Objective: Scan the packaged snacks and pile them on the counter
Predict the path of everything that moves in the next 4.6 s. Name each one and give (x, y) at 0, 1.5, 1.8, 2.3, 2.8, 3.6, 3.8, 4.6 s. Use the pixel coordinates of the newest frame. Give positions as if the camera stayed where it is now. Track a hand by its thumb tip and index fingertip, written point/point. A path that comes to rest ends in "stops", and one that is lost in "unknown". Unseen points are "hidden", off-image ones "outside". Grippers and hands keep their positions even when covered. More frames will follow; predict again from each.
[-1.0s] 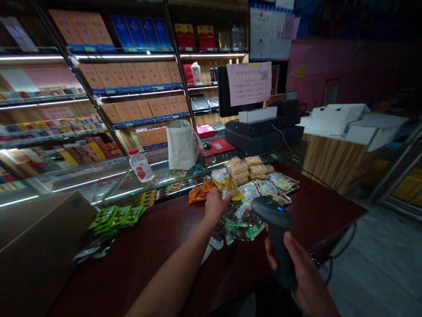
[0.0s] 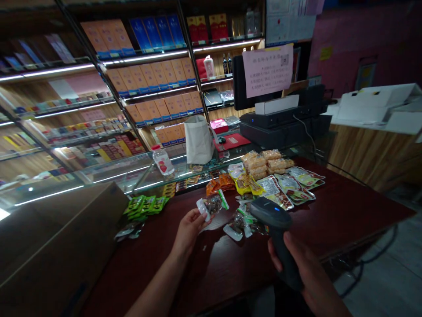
dark handheld barcode scanner: (275, 227) (232, 235) (243, 233) (250, 232) (267, 224) (296, 216) (298, 215) (294, 238)
clear snack packet with green and white ends: (213, 205) (178, 206) (127, 228) (124, 232) (128, 232) (123, 233) stops
left hand: (209, 214)/(205, 212) (174, 217)/(172, 216) (132, 236)/(127, 238) (124, 235)/(118, 239) (130, 225)/(132, 236) (246, 196)/(237, 198) (243, 195)/(238, 198) (234, 191)/(232, 190)
right hand: (283, 231)/(269, 249) (236, 240)/(234, 259) (249, 238)/(243, 259) (258, 240)/(250, 257) (274, 230)/(263, 246) (306, 220)/(286, 233) (308, 221)/(287, 234) (306, 247)/(287, 263)

